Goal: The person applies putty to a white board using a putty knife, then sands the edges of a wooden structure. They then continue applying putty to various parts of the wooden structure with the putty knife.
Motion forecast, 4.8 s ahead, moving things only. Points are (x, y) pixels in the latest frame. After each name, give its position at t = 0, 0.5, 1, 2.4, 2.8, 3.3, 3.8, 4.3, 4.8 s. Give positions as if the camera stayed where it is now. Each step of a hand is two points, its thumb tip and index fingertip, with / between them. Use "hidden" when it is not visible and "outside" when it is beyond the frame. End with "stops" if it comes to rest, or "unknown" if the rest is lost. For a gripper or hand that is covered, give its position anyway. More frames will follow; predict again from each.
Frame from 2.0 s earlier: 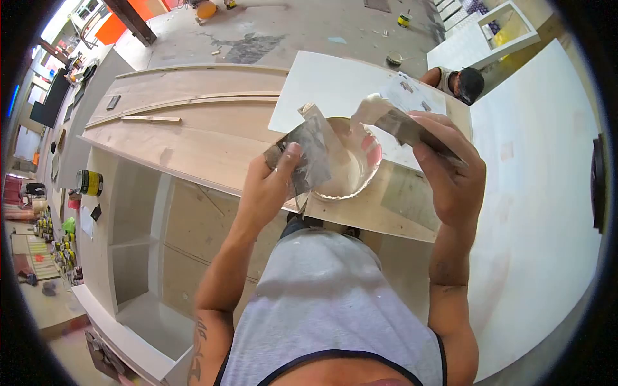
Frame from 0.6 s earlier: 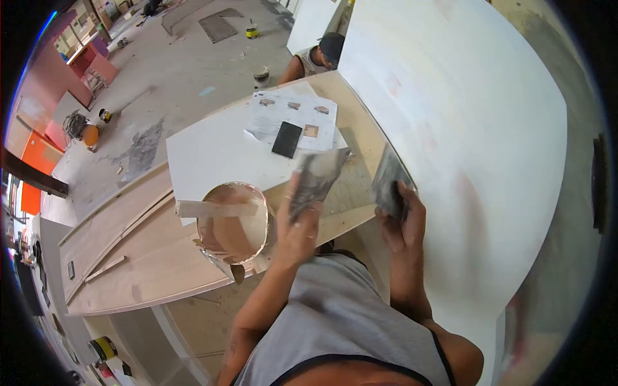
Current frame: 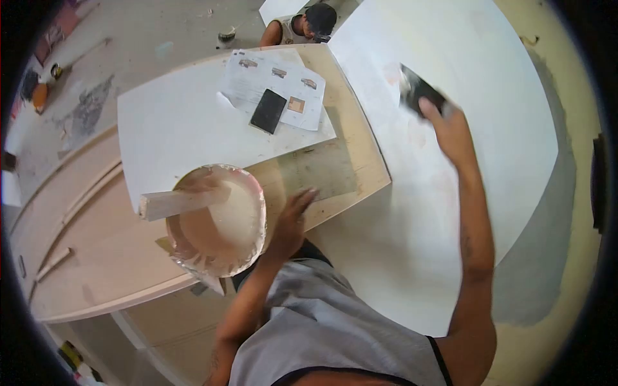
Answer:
wide metal putty scraper: (307, 203) (290, 194) (287, 194) (289, 191) (287, 194) (288, 201) (283, 201) (288, 191) (290, 194)
metal putty scraper with dark grip: (421, 94) (363, 23) (357, 15) (355, 15) (378, 33) (429, 108) (414, 121) (378, 54) (346, 11)
left hand: (303, 219)/(319, 194) (287, 206)/(290, 190) (286, 202)/(288, 188) (284, 200)/(288, 189) (282, 200)/(288, 189) (285, 204)/(291, 193) (283, 207)/(288, 193) (284, 200)/(287, 187) (286, 201)/(289, 189)
right hand: (424, 105)/(418, 92) (364, 22)/(366, 22) (360, 12)/(362, 13) (358, 14)/(360, 13) (382, 35)/(383, 35) (424, 118)/(427, 112) (416, 126)/(416, 122) (354, 10)/(357, 10) (353, 12)/(355, 11)

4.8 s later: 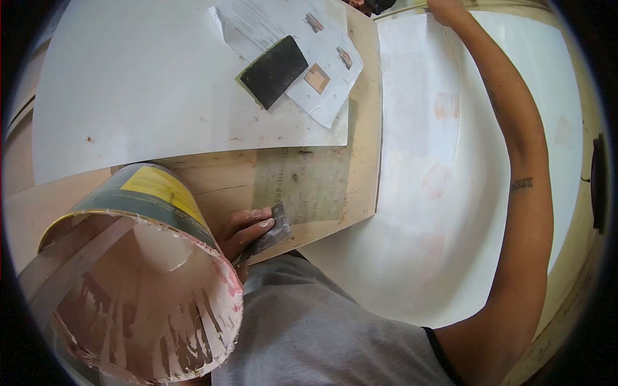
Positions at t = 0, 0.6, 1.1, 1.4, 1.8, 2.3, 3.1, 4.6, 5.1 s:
wide metal putty scraper: (270, 232) (270, 231) (259, 240) (255, 237) hidden hidden hidden (341, 281) (297, 218)
metal putty scraper with dark grip: (432, 8) (444, 48) (461, 154) (453, 192) (461, 79) (427, 17) (443, 59) (371, 315) (428, 27)
right hand: (440, 14)/(440, 14) (451, 49)/(451, 49) (446, 160)/(453, 157) (438, 199)/(450, 193) (466, 87)/(464, 83) (432, 19)/(432, 19) (442, 65)/(444, 63) (348, 317)/(372, 311) (430, 29)/(429, 26)

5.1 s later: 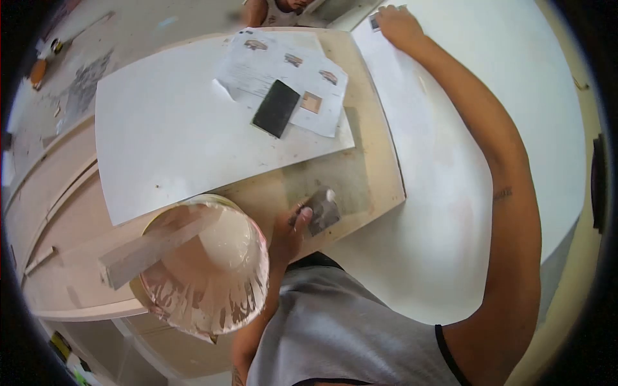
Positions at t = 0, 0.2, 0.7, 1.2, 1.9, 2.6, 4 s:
wide metal putty scraper: (320, 210) (320, 210) (318, 210) (315, 215) (355, 266) (370, 247) (293, 211)
metal putty scraper with dark grip: (381, 20) (378, 8) (410, 56) (437, 147) (390, 326) (420, 254) (377, 26)
left hand: (305, 209)/(311, 203) (309, 210)/(313, 199) (307, 210)/(310, 201) (301, 213)/(301, 210) (346, 249)/(364, 248) (353, 260)/(392, 255) (291, 218)/(292, 207)
right hand: (383, 22)/(382, 18) (369, 15)/(370, 12) (397, 66)/(401, 60) (421, 158)/(430, 140) (377, 329)/(393, 334) (433, 255)/(421, 239) (370, 35)/(373, 31)

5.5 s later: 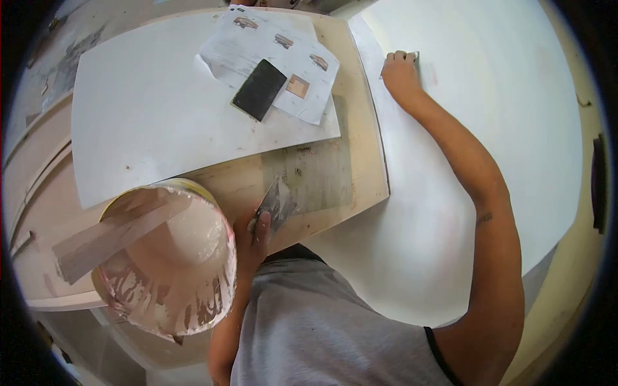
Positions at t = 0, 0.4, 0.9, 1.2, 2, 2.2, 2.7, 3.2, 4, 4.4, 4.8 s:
wide metal putty scraper: (276, 205) (278, 209) (282, 211) (327, 227) (296, 185) (290, 188) (288, 182) (285, 197) (347, 230) (294, 238) (299, 234)
metal putty scraper with dark grip: (405, 63) (417, 137) (391, 185) (354, 254) (371, 14) (374, 27) (397, 104) (410, 164) (392, 117) (372, 8) (399, 84)
left hand: (265, 220)/(260, 205) (266, 212)/(264, 199) (253, 204)/(269, 195) (306, 202)/(324, 201) (290, 187)/(292, 174) (287, 188)/(289, 177) (277, 185)/(276, 179) (268, 193)/(272, 189) (327, 221)/(338, 213) (279, 236)/(273, 228) (278, 229)/(274, 215)
right hand: (388, 75)/(393, 68) (404, 148)/(413, 135) (394, 205)/(394, 185) (342, 252)/(345, 243) (358, 23)/(359, 20) (361, 37)/(362, 34) (383, 118)/(385, 112) (394, 174)/(397, 165) (399, 136)/(388, 110) (357, 21)/(358, 16) (384, 100)/(387, 91)

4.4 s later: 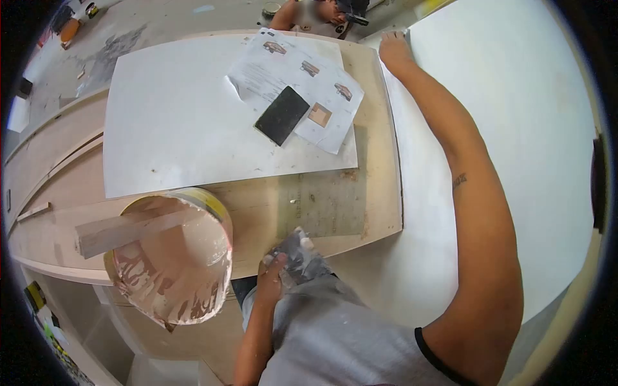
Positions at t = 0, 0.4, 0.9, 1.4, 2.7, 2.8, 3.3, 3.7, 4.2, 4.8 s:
wide metal putty scraper: (299, 259) (301, 256) (289, 292) (342, 326) (286, 214) (288, 211) (285, 211) (287, 213) (290, 214) (282, 218)
metal putty scraper with dark grip: (399, 38) (421, 118) (404, 237) (369, 294) (391, 49) (392, 46) (387, 43) (393, 53) (389, 45) (403, 94)
left hand: (284, 255)/(282, 247) (281, 249)/(282, 235) (272, 285)/(285, 276) (327, 318)/(340, 301) (281, 223)/(289, 205) (281, 220)/(289, 205) (279, 221)/(288, 203) (281, 227)/(287, 204) (280, 230)/(289, 205) (274, 222)/(285, 207)
right hand: (384, 50)/(385, 45) (405, 133)/(409, 124) (405, 253)/(404, 236) (364, 303)/(378, 287) (379, 61)/(381, 60) (379, 60)/(383, 58) (380, 54)/(382, 52) (382, 64)/(384, 61) (377, 57)/(379, 53) (389, 108)/(393, 100)

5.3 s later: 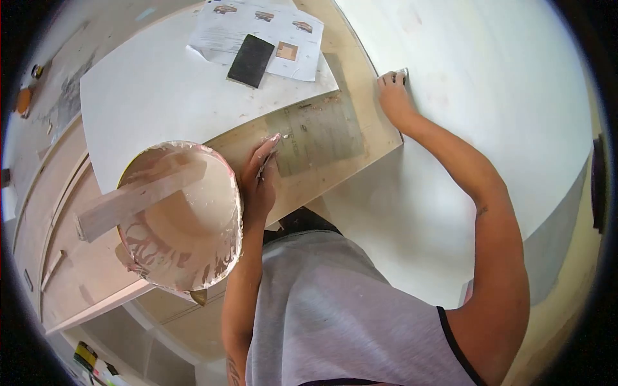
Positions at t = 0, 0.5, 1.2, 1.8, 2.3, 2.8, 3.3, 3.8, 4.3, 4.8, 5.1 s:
wide metal putty scraper: (269, 156) (270, 156) (301, 149) (295, 139) (294, 139) (293, 141) (292, 141) (289, 136) stops
metal putty scraper with dark grip: (397, 78) (419, 142) (352, 29) outside outside (360, 10) outside outside outside outside outside
left hand: (272, 159)/(277, 141) (271, 158)/(271, 138) (281, 144)/(290, 144) (289, 145)/(290, 134) (287, 144)/(289, 134) (282, 145)/(288, 135) stops
right hand: (388, 96)/(390, 87) (409, 160)/(410, 151) (372, 35)/(347, 25) outside outside (353, 28)/(355, 26) outside outside outside outside (342, 10)/(345, 8)

